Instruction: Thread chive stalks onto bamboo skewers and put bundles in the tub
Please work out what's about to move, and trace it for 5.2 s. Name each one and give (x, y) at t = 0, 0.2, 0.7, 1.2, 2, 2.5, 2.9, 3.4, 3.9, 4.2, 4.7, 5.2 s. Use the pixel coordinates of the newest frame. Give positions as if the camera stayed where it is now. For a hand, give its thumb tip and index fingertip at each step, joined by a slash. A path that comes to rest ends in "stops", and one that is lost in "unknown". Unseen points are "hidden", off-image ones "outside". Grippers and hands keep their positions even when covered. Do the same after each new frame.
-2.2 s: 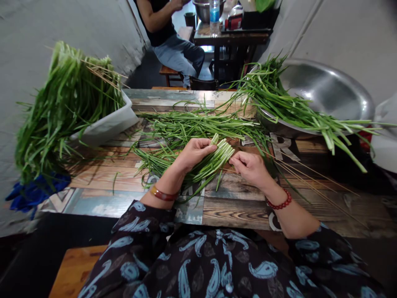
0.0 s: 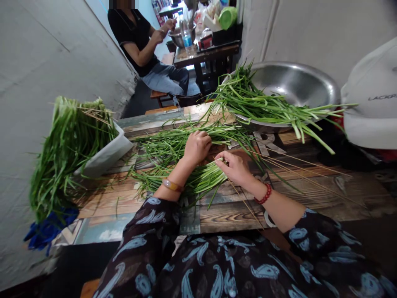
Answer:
single chive stalk: hidden (200, 149) (204, 155) (207, 159) (208, 157) (208, 158) (208, 158) (209, 158) (212, 161) hidden hidden hidden
left hand: (210, 143)/(210, 146) (205, 147)/(207, 146) (209, 154)/(208, 156) (210, 160)/(210, 160) (209, 157)/(209, 159) (209, 157)/(209, 159) (209, 157)/(209, 160) (209, 159)/(209, 162) (211, 160)/(213, 163) (201, 151)/(206, 151) (213, 159)/(214, 160) (212, 159)/(212, 155)
right hand: (217, 160)/(216, 160) (218, 160)/(216, 161) (220, 158)/(218, 159) (221, 157)/(220, 158) (218, 160)/(216, 160) (217, 160)/(216, 161) (217, 160)/(216, 161) (217, 160)/(218, 148) (217, 159)/(214, 156) (218, 158)/(215, 155) (216, 162)/(214, 154) (217, 160)/(216, 157)

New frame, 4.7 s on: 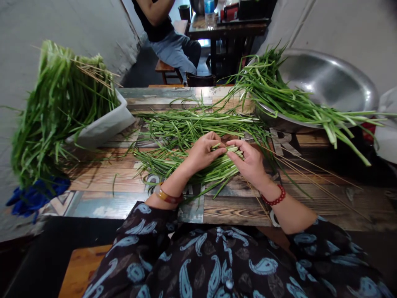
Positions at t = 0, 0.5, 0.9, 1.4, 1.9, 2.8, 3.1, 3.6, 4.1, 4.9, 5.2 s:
bamboo skewer threaded with chives: (217, 169) (220, 168) (218, 167) (219, 167) (219, 168) (219, 169) (220, 169) (219, 169) (220, 169) (218, 167) (207, 154)
left hand: (227, 149)/(227, 150) (227, 149)/(226, 144) (217, 140)/(226, 139) (220, 140)/(228, 143) (224, 146)/(226, 147) (225, 147)/(226, 148) (224, 147)/(226, 149) (223, 147)/(224, 149) (224, 149)/(227, 151) (222, 148)/(223, 152) (209, 135)/(207, 141)

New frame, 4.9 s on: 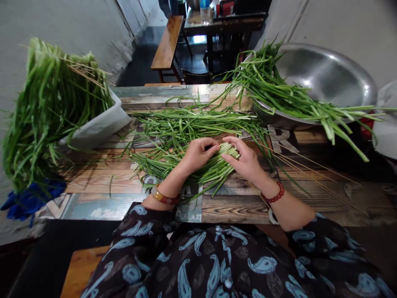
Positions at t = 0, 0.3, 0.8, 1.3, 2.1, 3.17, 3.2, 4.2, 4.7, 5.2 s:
bamboo skewer threaded with chives: (215, 166) (204, 153) (200, 153) (189, 136) (149, 178) (152, 187) (152, 188) (162, 186) (170, 186) (169, 166)
left hand: (220, 147)/(220, 151) (206, 134)/(204, 140) (218, 142)/(217, 137) unknown
right hand: (223, 155)/(223, 141) (226, 156)/(223, 147) (236, 143)/(230, 147) (256, 35)/(240, 68) (191, 117)/(196, 126) (190, 132)/(198, 141) (189, 132)/(197, 142) (203, 144)/(208, 148) (207, 140)/(215, 153) (215, 118)/(217, 135)

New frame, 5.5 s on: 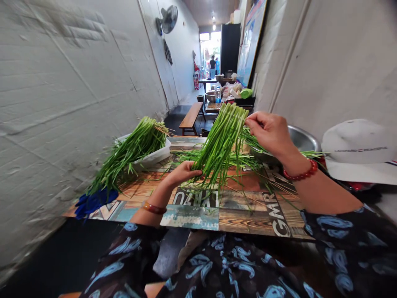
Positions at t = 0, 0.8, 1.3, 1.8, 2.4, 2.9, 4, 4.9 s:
bamboo skewer threaded with chives: (222, 139) (217, 135) (210, 142) (215, 135) (205, 153) (228, 178) (229, 184) (233, 183)
single chive stalk: hidden hidden hidden hidden hidden hidden (221, 159) (236, 163)
right hand: (248, 122)/(244, 127) (239, 117)/(238, 123) (224, 126)/(225, 131) (238, 119)/(237, 124) (226, 155)/(227, 160) (241, 171)/(240, 167) (243, 172)/(241, 175) (246, 172)/(241, 172)

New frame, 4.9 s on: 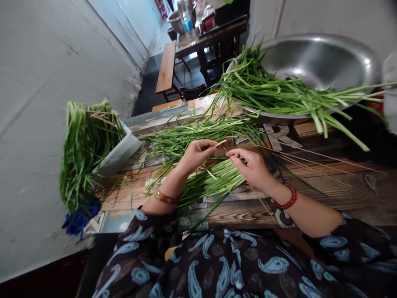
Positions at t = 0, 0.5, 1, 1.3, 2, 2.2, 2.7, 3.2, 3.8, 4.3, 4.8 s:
bamboo skewer threaded with chives: (216, 178) (212, 177) (216, 176) (216, 176) (216, 176) (216, 176) (217, 177) (218, 177) (207, 164) (194, 159) (189, 160)
single chive stalk: (217, 146) (208, 147) (212, 148) (212, 148) (212, 148) (212, 148) (214, 149) (215, 151) hidden hidden hidden
left hand: (219, 149)/(220, 149) (210, 148)/(211, 152) (214, 150)/(215, 153) (215, 150)/(216, 152) (215, 150)/(218, 148) (215, 151)/(217, 148) (213, 151)/(217, 151) (216, 153)/(218, 155) (210, 150)/(212, 153) (190, 139)/(186, 150) (164, 148)/(170, 133)
right hand: (232, 157)/(227, 157) (219, 155)/(211, 151) (222, 155)/(214, 151) (222, 155)/(214, 151) (222, 154)/(214, 150) (222, 155)/(214, 150) (223, 154)/(217, 153) (222, 155)/(219, 147) (234, 140)/(224, 144) (222, 150)/(216, 151) (226, 136)/(221, 138)

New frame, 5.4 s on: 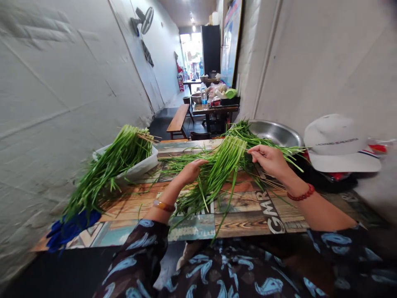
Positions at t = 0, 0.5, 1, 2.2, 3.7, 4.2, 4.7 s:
bamboo skewer threaded with chives: (222, 166) (265, 107) (213, 135) (170, 172) (114, 161) (119, 153) (118, 151)
left hand: (197, 169)/(208, 162) (199, 177)/(205, 173) (209, 110)/(218, 99) (163, 130)/(185, 128) (70, 191)/(53, 187) (133, 158)/(115, 150) (128, 164)/(113, 154)
right hand: (251, 151)/(248, 154) (308, 110)/(299, 109) (247, 105)/(239, 109) (229, 138)/(226, 137) (134, 140)/(134, 144) (148, 137)/(146, 139) (183, 151)/(181, 149)

